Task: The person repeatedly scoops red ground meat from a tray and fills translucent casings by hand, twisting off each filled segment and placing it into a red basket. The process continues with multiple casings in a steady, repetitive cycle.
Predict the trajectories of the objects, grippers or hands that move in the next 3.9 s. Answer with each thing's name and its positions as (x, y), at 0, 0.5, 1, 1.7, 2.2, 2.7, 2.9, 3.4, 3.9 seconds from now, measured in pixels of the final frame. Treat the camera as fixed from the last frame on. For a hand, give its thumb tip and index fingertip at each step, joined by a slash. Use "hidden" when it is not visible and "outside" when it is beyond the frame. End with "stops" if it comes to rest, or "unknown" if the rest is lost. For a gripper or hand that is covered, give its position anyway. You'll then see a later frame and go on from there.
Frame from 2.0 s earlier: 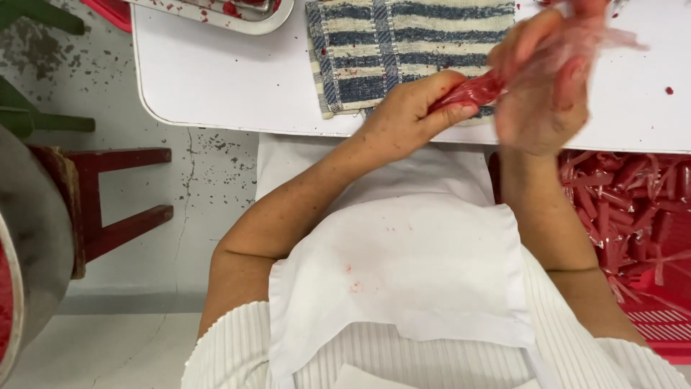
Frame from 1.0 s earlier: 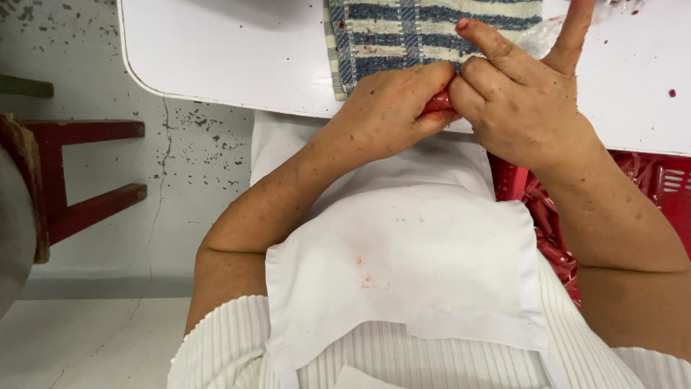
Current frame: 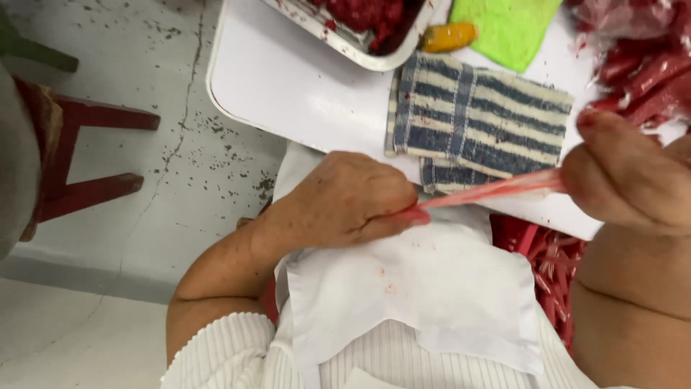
red sausage in clear casing: (410, 214) (382, 152) (510, 159) (490, 162) (503, 134) (491, 189) (507, 126) (545, 109) (515, 155)
left hand: (423, 218)/(383, 213) (393, 159)/(379, 176) (534, 170)/(563, 146) (411, 119)/(438, 89) (464, 182)/(469, 197) (495, 185)/(510, 170) (520, 164)/(515, 178) (507, 169)/(501, 175) (518, 174)/(505, 151)
right hand: (587, 131)/(574, 149) (424, 56)/outside (480, 152)/(461, 127) (497, 147)/(494, 164) (448, 178)/(445, 161) (549, 192)/(553, 182) (540, 138)/(532, 141) (508, 155)/(499, 172) (521, 173)/(511, 152)

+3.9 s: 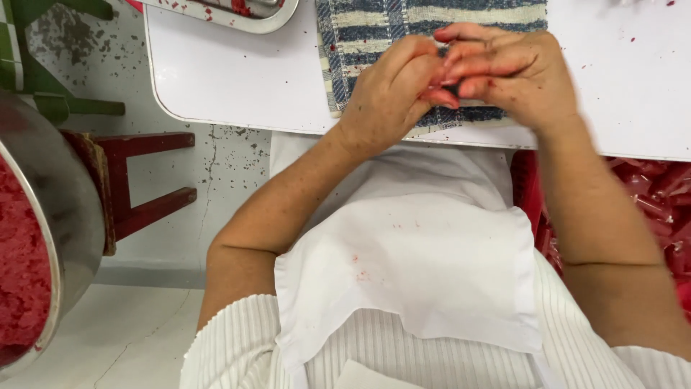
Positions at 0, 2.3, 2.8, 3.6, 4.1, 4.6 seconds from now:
red sausage in clear casing: hidden hidden (457, 77) (453, 86) (470, 68) (446, 94)
small yellow-handled tool: outside outside (371, 37) (398, 112) (318, 45) (318, 45)
left hand: (457, 95)/(436, 73) (390, 13)/(413, 2) unknown

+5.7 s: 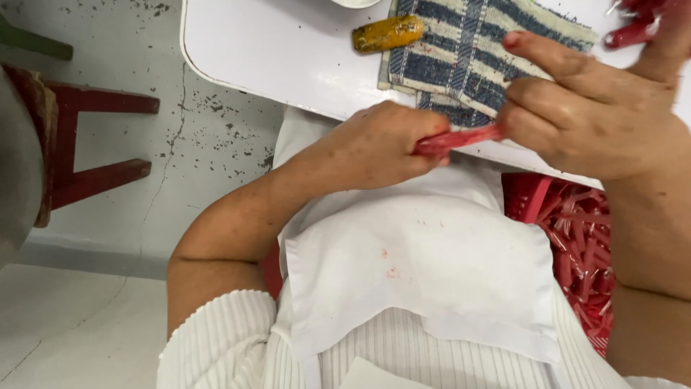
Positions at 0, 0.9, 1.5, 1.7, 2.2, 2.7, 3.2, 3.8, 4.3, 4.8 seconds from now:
red sausage in clear casing: (430, 145) (367, 115) (523, 91) (540, 110) (531, 93) (474, 103) (485, 123) (520, 63) (511, 110) (511, 93)
left hand: (441, 157)/(421, 158) (384, 93)/(391, 120) (596, 56)/(609, 56) (638, 35)/(616, 56) (496, 26)/outside (433, 159)/(429, 171) (508, 118)/(512, 129) (529, 100)/(506, 126) (518, 148)/(523, 99) (485, 122)/(479, 67)

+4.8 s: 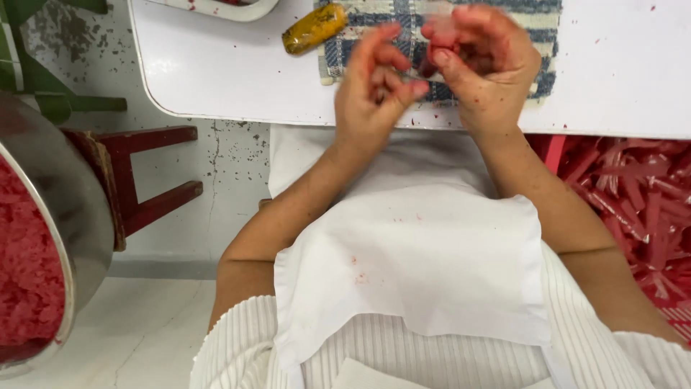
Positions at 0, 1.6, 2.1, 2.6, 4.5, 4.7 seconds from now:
red sausage in clear casing: hidden hidden (517, 53) (448, 84) (238, 199) (232, 146)
left hand: (431, 90)/(410, 30) (475, 67)/(489, 63) (512, 65)/outside (455, 94)/(448, 86) (235, 199)/(248, 198) (233, 153)/(257, 167)

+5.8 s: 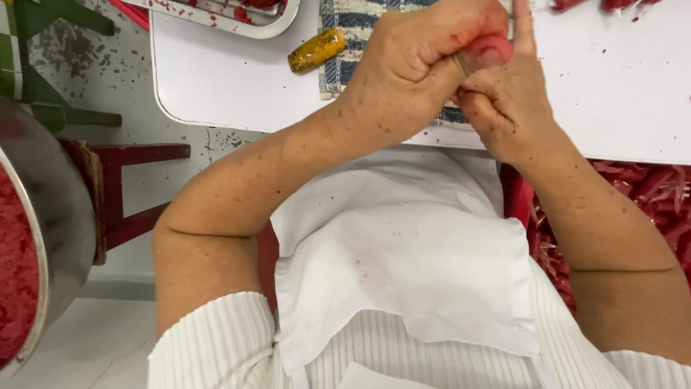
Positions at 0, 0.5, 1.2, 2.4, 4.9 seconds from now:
red sausage in clear casing: (459, 95) (438, 73) (424, 53) (433, 97) hidden
left hand: (497, 43)/(496, 57) (394, 134)/(398, 147) (454, 83)/(457, 99) (441, 126)/(434, 112) (469, 77)/(476, 67)
right hand: (473, 101)/(471, 114) (401, 117)/(397, 116) (471, 63)/(473, 62) (441, 95)/(441, 94) unknown

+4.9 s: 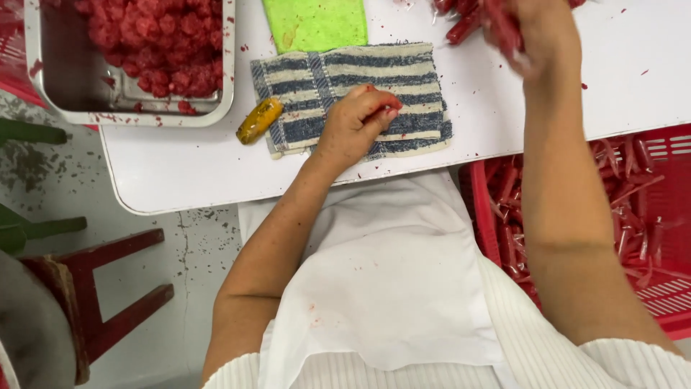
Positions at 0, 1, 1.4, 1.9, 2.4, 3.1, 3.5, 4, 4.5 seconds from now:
red sausage in clear casing: hidden (385, 128) (367, 140) (326, 168) (254, 204) (312, 144) (353, 132) (386, 140) (384, 205)
left hand: (395, 111)/(398, 102) (394, 134)/(389, 137) (376, 146)/(354, 156) (338, 169)/(315, 181) (240, 212)/(245, 223) (324, 155)/(316, 144) (381, 138)/(373, 102) (281, 148)/(296, 124) (326, 188)/(342, 194)

